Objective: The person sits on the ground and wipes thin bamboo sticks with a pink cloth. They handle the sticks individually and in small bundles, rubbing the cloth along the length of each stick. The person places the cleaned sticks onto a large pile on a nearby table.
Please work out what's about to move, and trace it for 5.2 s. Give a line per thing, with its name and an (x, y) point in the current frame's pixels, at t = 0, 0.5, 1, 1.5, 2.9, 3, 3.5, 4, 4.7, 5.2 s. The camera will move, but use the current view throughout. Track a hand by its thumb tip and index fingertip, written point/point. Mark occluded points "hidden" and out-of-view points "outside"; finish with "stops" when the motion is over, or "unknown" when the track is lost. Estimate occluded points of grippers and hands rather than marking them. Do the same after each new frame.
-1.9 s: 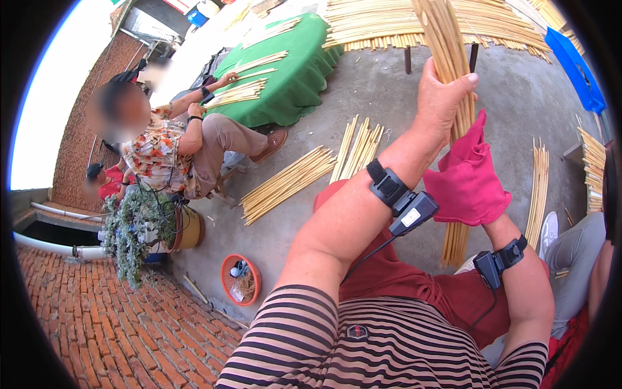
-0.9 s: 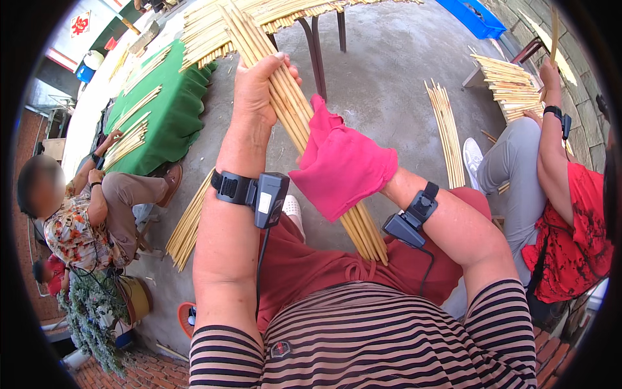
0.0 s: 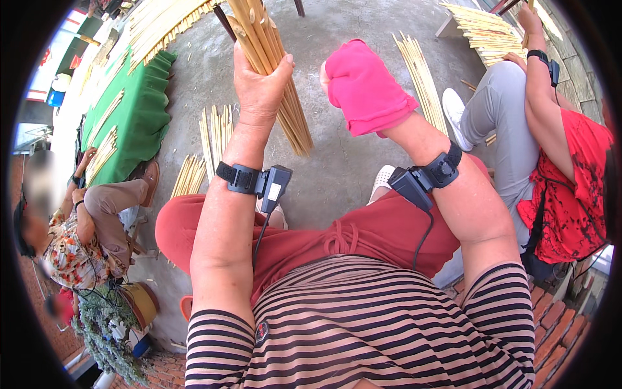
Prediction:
bundle of bamboo sticks: (276, 78) (299, 107) (286, 100) (243, 107) (311, 111) (303, 105) (316, 90) (327, 100) (336, 94) (266, 98)
pink cloth: (365, 89) (354, 108) (341, 107) (395, 56) (394, 60) (387, 61) (374, 107) (378, 112) (376, 99) (402, 71)
left hand: (290, 57)/(265, 38) (323, 102)/(302, 82) (314, 101)/(299, 86) (167, 98)/(165, 99) (334, 111)/(324, 101) (329, 105)/(320, 96) (334, 100)/(322, 80) (349, 115)/(346, 92) (354, 120)/(349, 94) (195, 61)/(197, 55)
right hand: (332, 86)/(334, 88) (312, 111)/(307, 83) (302, 107)/(290, 77) (364, 44)/(359, 22) (364, 44)/(367, 38) (360, 54)/(362, 52) (331, 114)/(318, 75) (323, 129)/(312, 95) (325, 100)/(316, 58) (361, 50)/(352, 29)

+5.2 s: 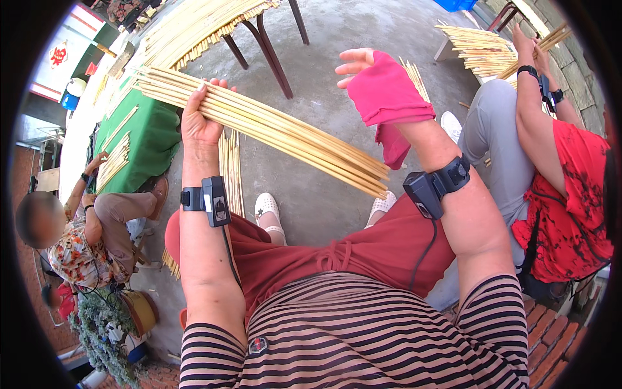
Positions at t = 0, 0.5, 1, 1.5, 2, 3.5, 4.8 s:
bundle of bamboo sticks: (267, 124) (279, 139) (244, 87) (216, 88) (200, 96) (223, 145) (252, 102)
pink cloth: (387, 97) (304, 122) (321, 119) (305, 128) (287, 115) (278, 205) (274, 145)
left hand: (205, 88)/(206, 82) (264, 86)/(269, 84) (165, 82)/(169, 79) (195, 70)/(200, 68) (163, 76)/(170, 72) (135, 92)/(149, 59) (236, 64)/(241, 57)
right hand: (347, 80)/(341, 60) (257, 118)/(244, 129) (331, 180)/(334, 175) (309, 135)/(312, 105) (300, 121)/(299, 97) (283, 196)/(250, 180) (267, 147)/(275, 113)

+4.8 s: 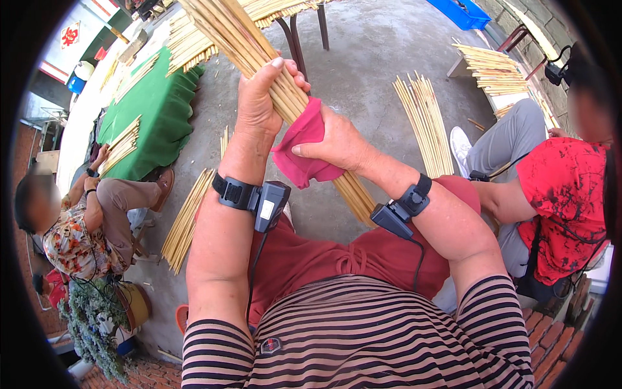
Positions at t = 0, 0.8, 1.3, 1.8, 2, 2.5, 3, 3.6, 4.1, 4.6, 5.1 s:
bundle of bamboo sticks: (290, 102) (233, 135) (232, 124) (335, 157) (336, 184) (323, 191) (328, 190) (316, 173) stops
pink cloth: (305, 148) (335, 196) (396, 147) (429, 109) (474, 116) (450, 127) (439, 120) (387, 111) (379, 124) (383, 138) (377, 144)
left hand: (281, 61)/(283, 55) (140, 91)/(150, 66) (147, 85)/(151, 69) (345, 142)/(338, 138) (346, 162)/(340, 160) (328, 168)/(313, 165) (337, 179)/(308, 168) (331, 103)/(353, 107) (350, 82)/(351, 75) (225, 207)/(222, 205) (259, 229)/(252, 229)
right hand: (299, 149)/(307, 116) (336, 202)/(317, 195) (399, 127)/(397, 125) (469, 74)/(463, 66) (498, 99)/(491, 85) (489, 110)/(479, 101) (478, 105)/(466, 94) (435, 71)/(412, 72) (361, 101)/(359, 78) (386, 114)/(377, 105) (389, 122)/(372, 117)

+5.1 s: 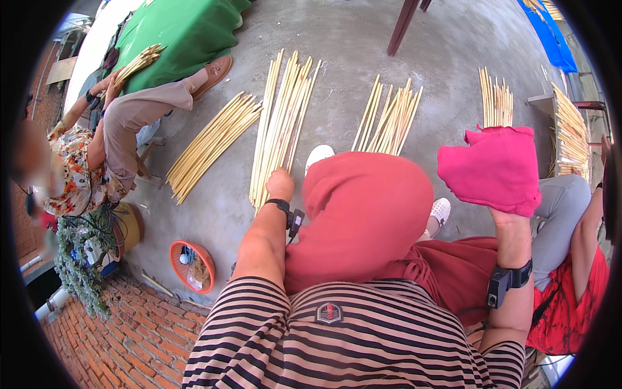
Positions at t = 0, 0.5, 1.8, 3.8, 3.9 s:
pink cloth: (491, 170) (484, 168) (523, 130) (567, 147) (565, 147)
single bamboo stick: (300, 126) (303, 120) (520, 71) (490, 81) (487, 81)
left hand: (290, 178)/(282, 174) (282, 175)/(279, 176) (478, 113)/(482, 122) (361, 75)/(366, 79) (361, 74)/(366, 79)
right hand: (514, 158)/(498, 139) (463, 159)/(459, 134) (526, 102)/(516, 109) (578, 127)/(572, 121) (576, 126)/(569, 121)

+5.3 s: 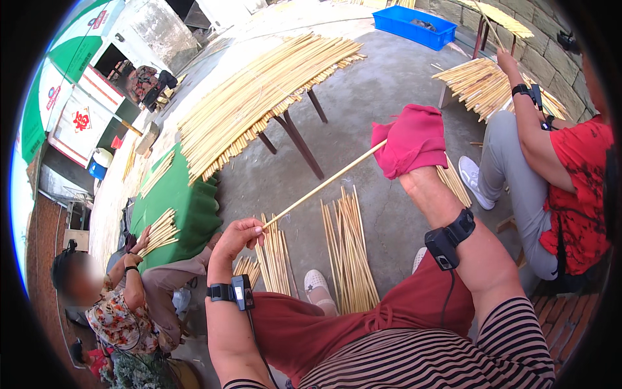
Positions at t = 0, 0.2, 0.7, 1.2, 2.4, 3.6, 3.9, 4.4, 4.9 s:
pink cloth: (411, 141) (385, 161) (394, 152) (355, 187) (364, 184) (369, 176) (371, 169) (382, 167) (355, 198)
single bamboo stick: (348, 167) (369, 159) (344, 172) (353, 167) (359, 172) (311, 141) (294, 140) (338, 182) (357, 147)
left hand: (266, 226)/(270, 230) (288, 218)/(294, 223) (270, 230)/(273, 234) (321, 215)/(318, 215) (338, 219)/(341, 226) (347, 227)/(352, 228) (335, 214)/(336, 208) (269, 203)/(268, 195) (316, 200)/(319, 205)
right hand: (402, 122)/(396, 125) (364, 146)/(366, 145) (382, 131)/(383, 136) (341, 167)/(343, 160) (353, 161)/(348, 167) (353, 166)/(348, 166) (342, 177)/(336, 162) (354, 174)/(350, 157) (330, 196)/(335, 185)

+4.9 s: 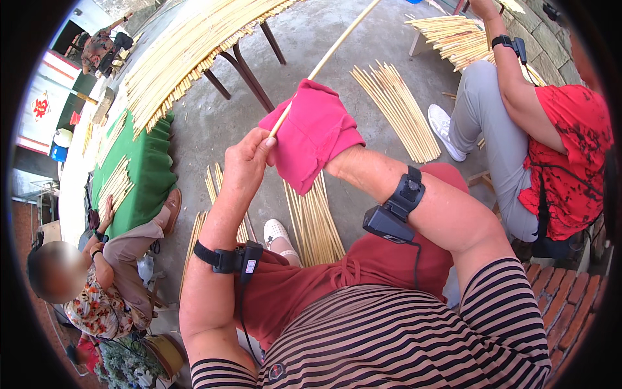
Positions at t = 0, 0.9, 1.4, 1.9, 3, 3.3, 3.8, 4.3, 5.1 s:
pink cloth: (311, 132) (338, 88) (350, 80) (378, 68) (385, 61) (332, 98) (379, 67) (301, 136) (300, 117)
single bamboo stick: (313, 75) (228, 64) (322, 89) (279, 85) (308, 137) (226, 42) (287, 165) (320, 84) (220, 230)
left hand: (265, 137)/(269, 142) (213, 142)/(223, 145) (232, 170)/(234, 174) (203, 180)/(202, 182) (232, 256)/(236, 258) (217, 192)/(227, 194) (220, 268)/(226, 272) (270, 191)/(263, 190) (178, 240)/(179, 236)
right hand: (281, 131)/(287, 118) (328, 61)/(323, 61) (354, 52)/(349, 55) (359, 51)/(361, 57) (408, 38)/(396, 43) (316, 87)/(320, 89) (385, 44)/(377, 56) (284, 103)/(279, 116) (273, 117)/(271, 121)

